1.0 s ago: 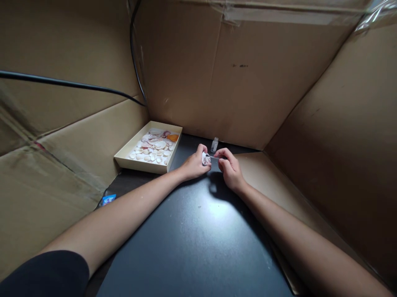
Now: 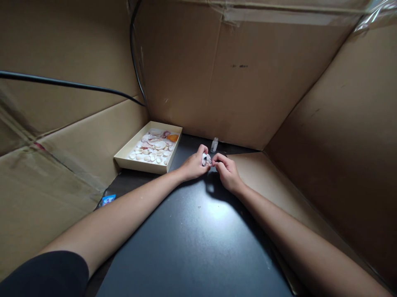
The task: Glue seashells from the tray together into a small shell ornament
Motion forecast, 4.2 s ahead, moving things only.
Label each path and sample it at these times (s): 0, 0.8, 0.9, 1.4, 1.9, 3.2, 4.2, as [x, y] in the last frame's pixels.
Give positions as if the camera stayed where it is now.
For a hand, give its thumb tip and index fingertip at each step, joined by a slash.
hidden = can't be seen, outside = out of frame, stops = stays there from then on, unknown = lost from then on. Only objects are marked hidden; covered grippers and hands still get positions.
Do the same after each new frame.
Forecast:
small white seashell ornament: [207, 160] [206, 158] [205, 157] [206, 156] [205, 155] [205, 159] [161, 146]
thin glue applicator brush: [214, 163] [215, 158] [215, 156] [215, 159] [214, 157] [216, 153] hidden
left hand: [210, 165]/[207, 156] [210, 164]/[210, 155] [209, 163]/[210, 155] [208, 162]/[213, 152] [208, 160]/[212, 150] [208, 162]/[208, 156] [159, 151]/[161, 144]
right hand: [216, 163]/[215, 167] [218, 160]/[218, 165] [218, 160]/[218, 164] [215, 161]/[216, 165] [215, 159]/[217, 164] [215, 157]/[214, 157] [223, 158]/[223, 155]

